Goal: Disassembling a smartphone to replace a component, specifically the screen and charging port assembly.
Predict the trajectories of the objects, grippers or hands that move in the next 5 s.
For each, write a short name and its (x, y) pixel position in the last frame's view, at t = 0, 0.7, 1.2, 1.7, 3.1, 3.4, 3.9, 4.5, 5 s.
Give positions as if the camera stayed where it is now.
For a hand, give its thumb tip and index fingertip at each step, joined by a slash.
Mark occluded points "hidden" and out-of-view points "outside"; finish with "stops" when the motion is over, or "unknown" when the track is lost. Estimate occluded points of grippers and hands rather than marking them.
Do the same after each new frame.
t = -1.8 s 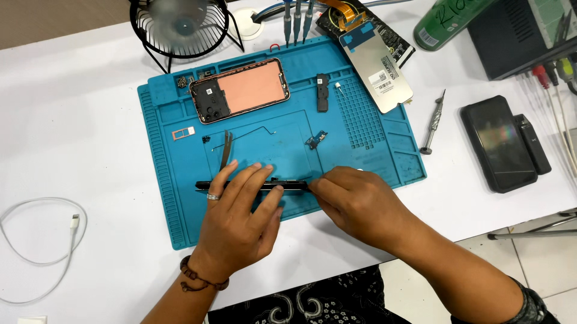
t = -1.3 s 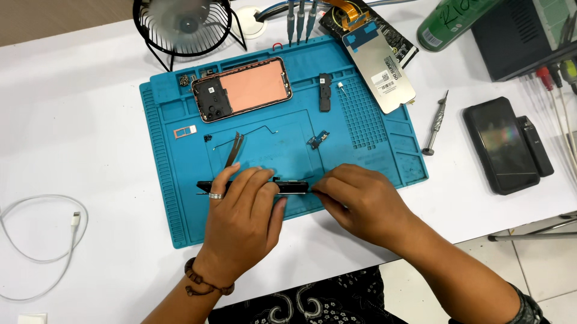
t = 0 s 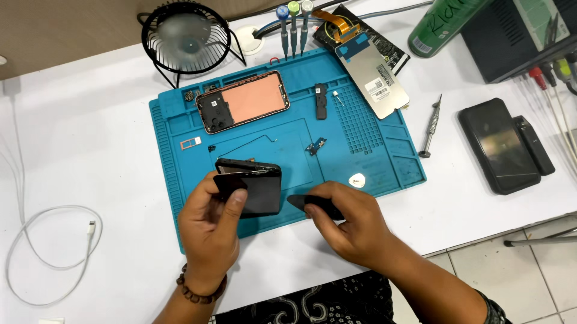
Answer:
black phone midframe with battery: (250, 168) (262, 184) (253, 178) (278, 195) (288, 198) (304, 196) (307, 195) (310, 195) (229, 220)
phone screen with orange flex cable: (252, 193) (262, 200) (256, 196) (280, 207) (306, 218) (302, 221) (302, 222) (302, 224) (293, 224)
flat black oval pry tool: (316, 205) (323, 197) (309, 201) (330, 193) (317, 207) (315, 213) (316, 216) (316, 217) (315, 221)
left hand: (240, 192)/(239, 194) (252, 205)/(253, 191) (256, 200)/(251, 175) (276, 213)/(278, 204) (270, 208)/(291, 209) (279, 200)/(289, 201) (283, 207)/(294, 188) (287, 202)/(297, 182) (292, 198)/(295, 190)
right hand: (310, 206)/(306, 200) (310, 196)/(306, 191) (302, 205)/(294, 198) (325, 196)/(320, 195) (324, 201)/(318, 200) (318, 213)/(318, 206) (319, 216)/(315, 209) (320, 217)/(314, 209) (319, 221)/(311, 209)

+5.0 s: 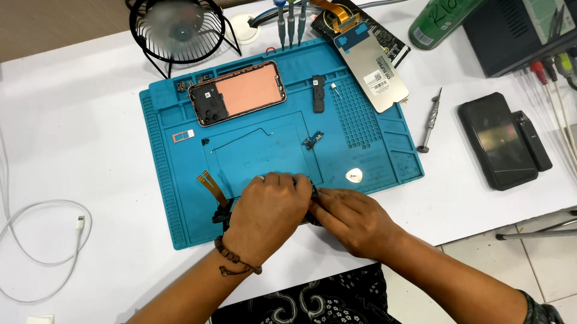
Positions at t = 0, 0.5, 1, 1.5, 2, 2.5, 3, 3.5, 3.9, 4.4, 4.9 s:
black phone midframe with battery: (224, 214) (219, 212) (259, 197) (234, 186) (239, 187) (234, 186) (237, 183) (232, 175) (228, 174) (239, 178) (236, 170)
phone screen with orange flex cable: (289, 219) (279, 220) (265, 220) (239, 213) (247, 215) (241, 213) (241, 210) (229, 197) (225, 195) (237, 202) (229, 193)
flat black oval pry tool: (312, 216) (311, 214) (320, 196) (291, 183) (277, 176) (264, 189) (268, 183) (276, 175) (272, 175) (279, 180) (280, 172)
left hand: (288, 192)/(291, 184) (289, 190)/(297, 178) (271, 195)/(264, 194) (254, 188)/(249, 185) (259, 189)/(252, 186) (248, 185)/(250, 185) (253, 184)/(250, 181) (238, 180)/(241, 175) (231, 179)/(236, 174) (242, 182)/(246, 179) (242, 200)/(245, 192)
right hand: (316, 216)/(308, 204) (317, 214)/(308, 204) (324, 190)/(310, 190) (289, 178)/(275, 177) (286, 168)/(274, 166) (275, 180)/(262, 178) (289, 171)/(268, 174) (275, 172)/(267, 169) (279, 167)/(274, 171) (284, 173)/(278, 174) (283, 172)/(279, 172)

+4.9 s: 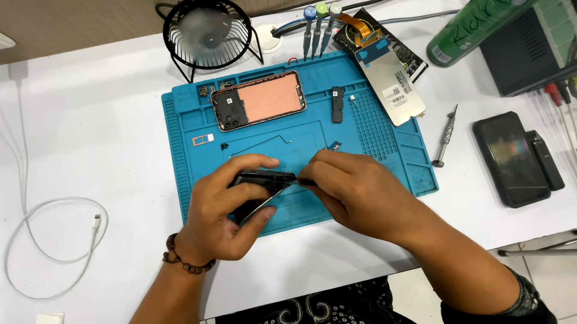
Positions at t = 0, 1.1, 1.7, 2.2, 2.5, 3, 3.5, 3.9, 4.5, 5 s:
black phone midframe with battery: (264, 178) (268, 176) (246, 163) (227, 162) (245, 153) (242, 156) (245, 162) (244, 158) (240, 159) (250, 166)
phone screen with orange flex cable: (257, 200) (268, 191) (241, 193) (216, 185) (236, 173) (256, 177) (311, 163) (297, 177) (390, 129) (481, 96)
flat black oval pry tool: (307, 182) hidden (273, 209) (300, 188) (301, 187) (302, 185) stops
left hand: (270, 207)/(271, 199) (267, 190)/(271, 196) (241, 186)/(239, 192) (202, 167)/(211, 172) (203, 152)/(220, 142) (214, 162)/(245, 149) (194, 165)/(240, 140) (240, 177)/(244, 137) (234, 168)/(236, 147) (243, 181)/(253, 177)
right hand: (308, 181)/(305, 182) (297, 196)/(300, 201) (278, 209)/(281, 211) (307, 197)/(308, 178) (265, 227)/(273, 166) (272, 196)/(272, 163) (313, 172)/(300, 165) (311, 183)/(302, 179) (384, 152)/(362, 124) (503, 116)/(506, 107)

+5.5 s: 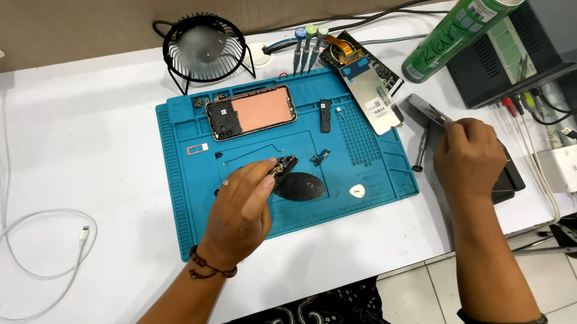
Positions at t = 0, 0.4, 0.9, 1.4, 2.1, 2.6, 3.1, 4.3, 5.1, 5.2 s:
black phone midframe with battery: (275, 171) (235, 170) (254, 167) (273, 188) (270, 185) (271, 187) stops
blue motherboard with metal shields: hidden hidden hidden (263, 155) (265, 163) (263, 165) (264, 166) (267, 176) (289, 154) (291, 155)
left hand: (258, 183)/(271, 183) (231, 183)/(201, 158) (267, 195)/(230, 148) (231, 175)/(198, 139) (264, 188)/(239, 149) (275, 193)/(245, 153) (274, 194)/(249, 155) (266, 191)/(248, 156) stops
right hand: (455, 125)/(452, 130) (423, 146)/(430, 124) (253, 222)/(258, 150) (275, 211)/(255, 195) (286, 174)/(289, 155) (276, 172)/(282, 159) (280, 173)/(285, 166) (288, 171)/(291, 169) (310, 156)/(318, 149) (311, 154)/(319, 143)

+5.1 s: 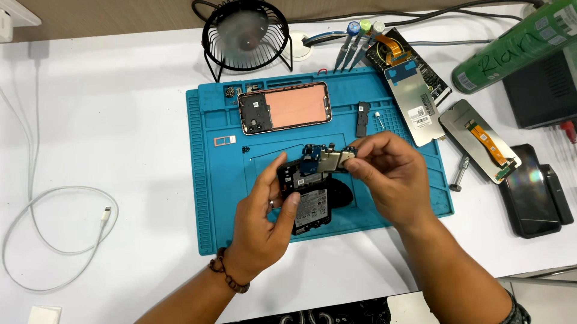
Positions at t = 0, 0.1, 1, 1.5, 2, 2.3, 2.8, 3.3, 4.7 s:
blue motherboard with metal shields: (326, 160) (328, 161) (309, 176) (310, 173) (307, 179) (306, 181) (302, 177) (305, 180) (307, 180)
left hand: (295, 196)/(284, 156) (294, 196)/(283, 156) (289, 194)/(279, 151) (292, 196)/(281, 153) (294, 197)/(293, 165) (294, 198)/(294, 170) (289, 194)/(287, 160) (289, 197)/(283, 157) (289, 197)/(283, 156)
right hand: (349, 164)/(360, 158) (350, 163)/(360, 152) (332, 178)/(336, 165) (332, 174)/(334, 160) (324, 174)/(328, 161) (320, 174)/(328, 175) (321, 175)/(329, 170) (326, 176)/(329, 163) (333, 177)/(335, 172)

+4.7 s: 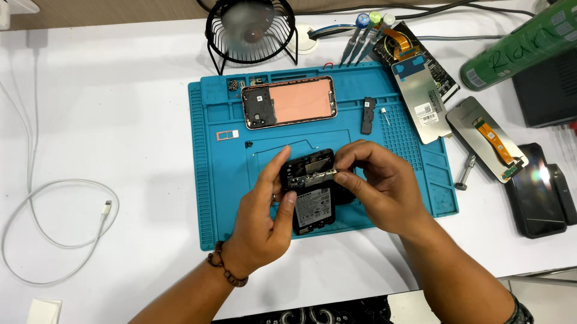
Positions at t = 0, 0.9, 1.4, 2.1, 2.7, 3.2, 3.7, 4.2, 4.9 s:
black phone midframe with battery: (311, 193) (313, 196) (312, 197) (313, 198) (311, 206) (307, 217) (314, 224) (304, 200) (305, 201)
blue motherboard with metal shields: (312, 177) (312, 180) (311, 179) (312, 182) (305, 192) (299, 198) (301, 201) (288, 179) (293, 184)
left hand: (293, 194)/(287, 152) (293, 197)/(293, 159) (292, 196)/(296, 164) (300, 197)/(299, 168) (305, 200)/(298, 185) (290, 190)/(299, 186) (299, 192)/(306, 185) (281, 178)/(283, 159) (296, 187)/(295, 171)
right hand: (339, 175)/(341, 170) (335, 167)/(339, 164) (327, 167)/(339, 164) (337, 174)/(333, 156) (326, 186)/(329, 170) (316, 193)/(315, 193) (316, 191)/(314, 192) (315, 192)/(308, 177) (317, 190)/(308, 183)

